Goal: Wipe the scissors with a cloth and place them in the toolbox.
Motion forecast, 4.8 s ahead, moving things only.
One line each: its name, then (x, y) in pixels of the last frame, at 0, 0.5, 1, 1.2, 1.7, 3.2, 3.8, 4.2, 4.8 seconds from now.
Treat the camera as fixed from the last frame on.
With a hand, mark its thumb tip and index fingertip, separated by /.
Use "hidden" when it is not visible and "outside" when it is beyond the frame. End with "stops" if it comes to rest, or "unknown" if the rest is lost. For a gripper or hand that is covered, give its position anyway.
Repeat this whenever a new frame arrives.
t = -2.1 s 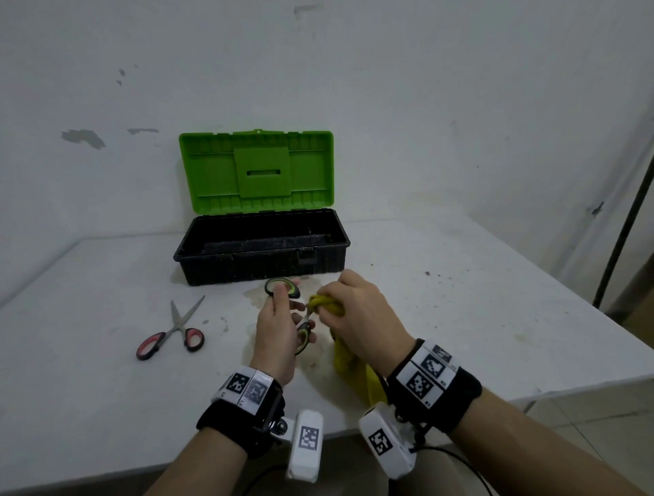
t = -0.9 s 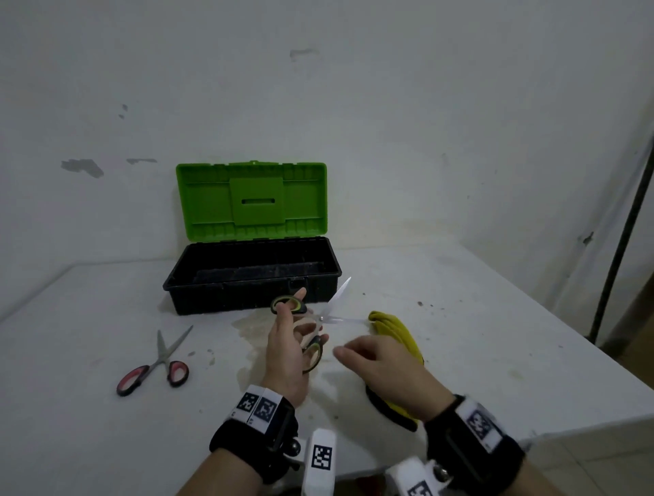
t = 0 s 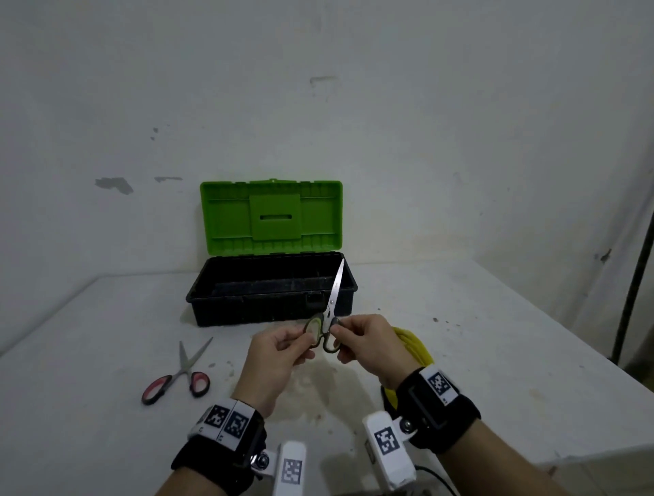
green-handled scissors: (330, 310) (319, 278) (275, 268) (262, 279) hidden hidden hidden hidden hidden
red-handled scissors: (185, 370) (185, 370) (185, 370) (185, 370) (185, 370) (183, 358) (286, 349) (304, 365) (317, 363)
yellow cloth: (413, 353) (413, 353) (413, 353) (413, 353) (413, 353) (405, 366) (375, 362) (369, 377) (368, 374)
left hand: (309, 336)/(313, 333) (308, 305)/(309, 304) (204, 270)/(193, 267) (204, 277)/(208, 286) (204, 276)/(211, 281) (172, 362)/(166, 369) (283, 357)/(280, 365) (303, 367)/(302, 375) (320, 356)/(312, 379)
right hand: (333, 327)/(333, 337) (312, 302)/(328, 314) (268, 276)/(287, 279) (256, 286)/(274, 284) (244, 299)/(263, 300) (391, 334)/(408, 341) (358, 323)/(353, 317) (355, 338)/(351, 350) (355, 339)/(350, 322)

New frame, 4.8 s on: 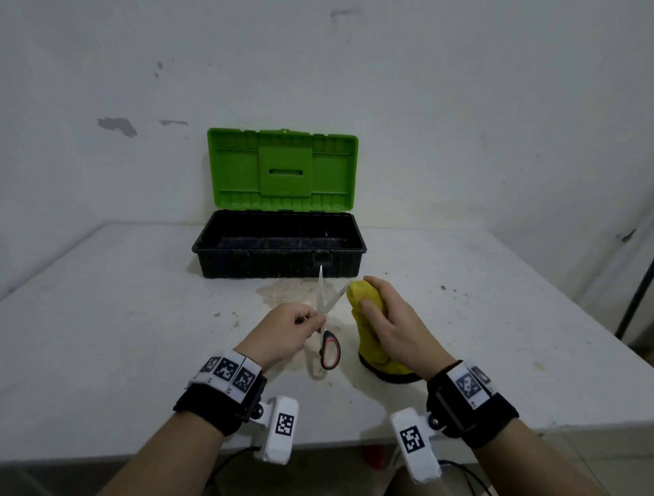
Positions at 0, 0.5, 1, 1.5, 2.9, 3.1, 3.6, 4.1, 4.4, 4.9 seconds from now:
red-handled scissors: (322, 319) (324, 303) (328, 305) (326, 309) (326, 315) (328, 310) (325, 314) (331, 302) (325, 297) (314, 306)
yellow cloth: (372, 333) (343, 307) (361, 291) (353, 301) (387, 329) (361, 353) (381, 345) (372, 349) (368, 349) (364, 352)
left hand: (325, 313)/(316, 334) (331, 306)/(323, 324) (332, 306)/(324, 327) (330, 308)/(322, 329) (331, 314)/(322, 334) (333, 309)/(324, 329) (325, 316)/(319, 324) (322, 305)/(320, 301) (313, 278)/(317, 286) (314, 295)/(314, 299)
right hand: (362, 298)/(359, 281) (336, 310)/(335, 298) (354, 289)/(355, 276) (345, 293)/(344, 284) (366, 272)/(369, 271) (339, 307)/(339, 301) (362, 287)/(359, 278) (349, 296)/(348, 288) (347, 294)/(345, 284) (341, 300)/(340, 292)

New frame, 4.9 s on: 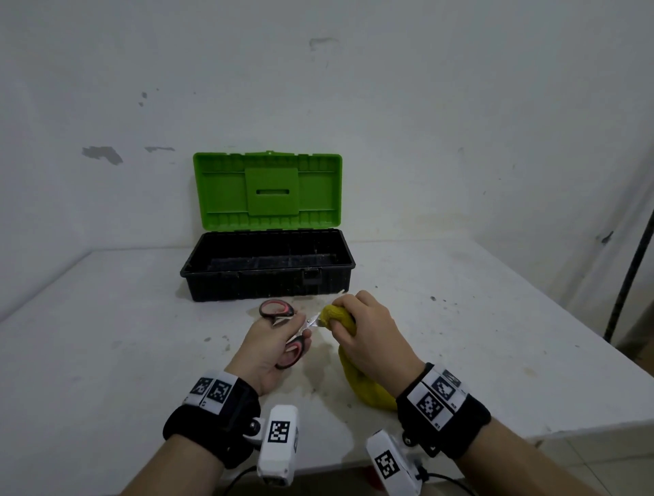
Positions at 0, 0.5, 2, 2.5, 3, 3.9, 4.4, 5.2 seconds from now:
yellow cloth: (356, 370) (342, 379) (344, 364) (336, 365) (337, 372) (333, 378) (329, 388) (337, 393)
left hand: (303, 314)/(304, 318) (298, 304)/(306, 315) (303, 308)/(309, 319) (301, 306)/(307, 318) (300, 304)/(301, 314) (274, 304)/(293, 309) (279, 304)/(300, 309) (277, 300)/(298, 309)
right hand: (330, 318)/(329, 310) (307, 319)/(312, 308) (321, 316)/(322, 312) (314, 316)/(317, 312) (315, 310)/(318, 307) (302, 323)/(306, 321) (294, 329)/(287, 318) (299, 347)/(295, 340)

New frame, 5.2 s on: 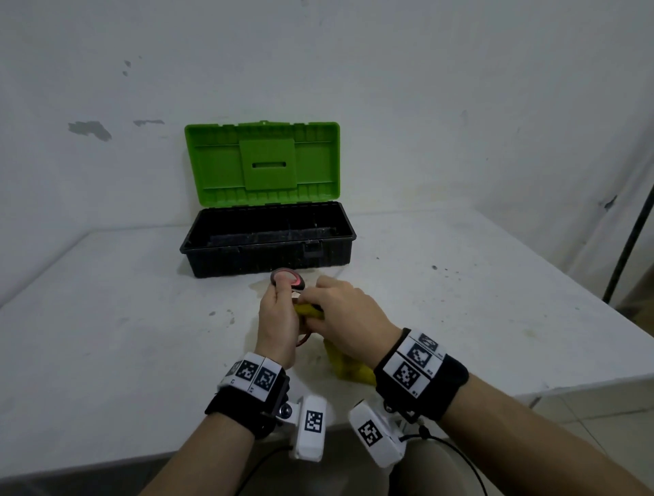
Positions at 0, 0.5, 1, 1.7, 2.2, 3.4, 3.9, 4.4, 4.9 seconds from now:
red-handled scissors: (296, 299) (305, 296) (301, 304) (304, 286) (309, 298) (322, 315) (321, 309) stops
yellow cloth: (341, 358) (357, 343) (343, 351) (354, 346) (371, 340) (358, 354) (365, 343) stops
left hand: (279, 271)/(301, 280) (272, 274)/(293, 283) (280, 269)/(305, 281) (298, 287)/(308, 293) (304, 293)/(301, 294) (322, 314)/(311, 311) stops
right hand: (303, 316)/(298, 309) (329, 284)/(328, 279) (306, 298)/(304, 290) (319, 285)/(318, 281) (352, 287)/(349, 281) (325, 305)/(327, 297) (340, 287)/(341, 280) (339, 282)/(346, 289) (333, 289)/(336, 286)

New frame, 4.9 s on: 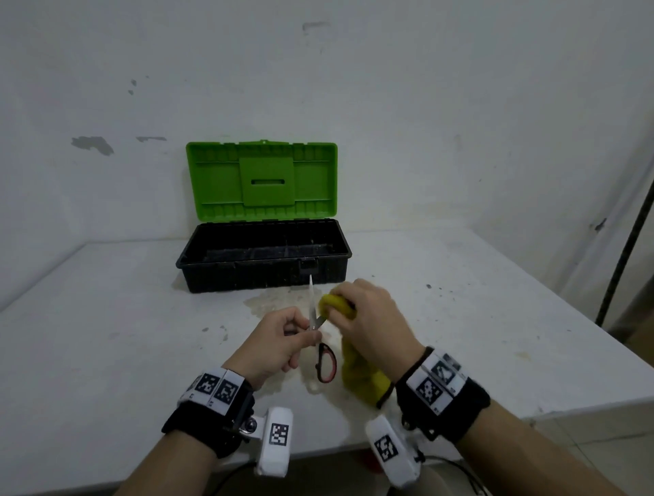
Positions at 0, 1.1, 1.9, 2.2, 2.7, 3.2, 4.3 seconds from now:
red-handled scissors: (316, 328) (316, 347) (322, 337) (320, 337) (321, 341) (309, 338) (308, 322)
yellow cloth: (359, 365) (361, 374) (362, 346) (359, 367) (358, 369) (356, 377) (324, 337)
left hand: (317, 331)/(307, 332) (319, 348)/(308, 343) (324, 344)/(311, 339) (323, 345)/(311, 339) (323, 347)/(310, 342) (304, 317)/(311, 339) (304, 318)/(312, 331)
right hand: (327, 308)/(330, 304) (319, 336)/(317, 326) (332, 285)/(333, 279) (321, 315)/(323, 310) (320, 316)/(322, 314) (316, 336)/(317, 325) (311, 336)/(314, 333)

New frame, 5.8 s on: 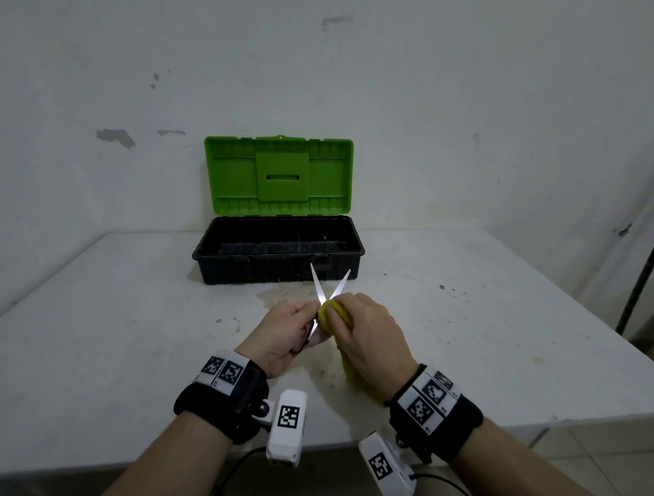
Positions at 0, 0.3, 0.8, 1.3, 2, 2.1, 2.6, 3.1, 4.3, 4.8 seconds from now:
red-handled scissors: (322, 307) (322, 308) (324, 311) (320, 311) (324, 315) (323, 319) (329, 305) (328, 292) (325, 263) (302, 229)
yellow cloth: (337, 322) (338, 322) (344, 372) (342, 361) (356, 374) (359, 378) (412, 319) (423, 310) stops
left hand: (321, 305)/(336, 314) (319, 305)/(334, 315) (318, 311)/(329, 326) (313, 305)/(326, 320) (319, 311)/(328, 324) (317, 313)/(331, 323) (320, 300)/(335, 308) (319, 288)/(336, 296) (312, 284)/(319, 292) (290, 242)/(295, 243)
right hand: (327, 308)/(330, 307) (321, 324)/(328, 309) (321, 331)/(327, 332) (319, 335)/(318, 334) (326, 331)/(326, 332) (329, 341)/(327, 342) (397, 273)/(399, 276) (346, 300)/(348, 315) (330, 279)/(340, 279) (301, 243)/(319, 266)

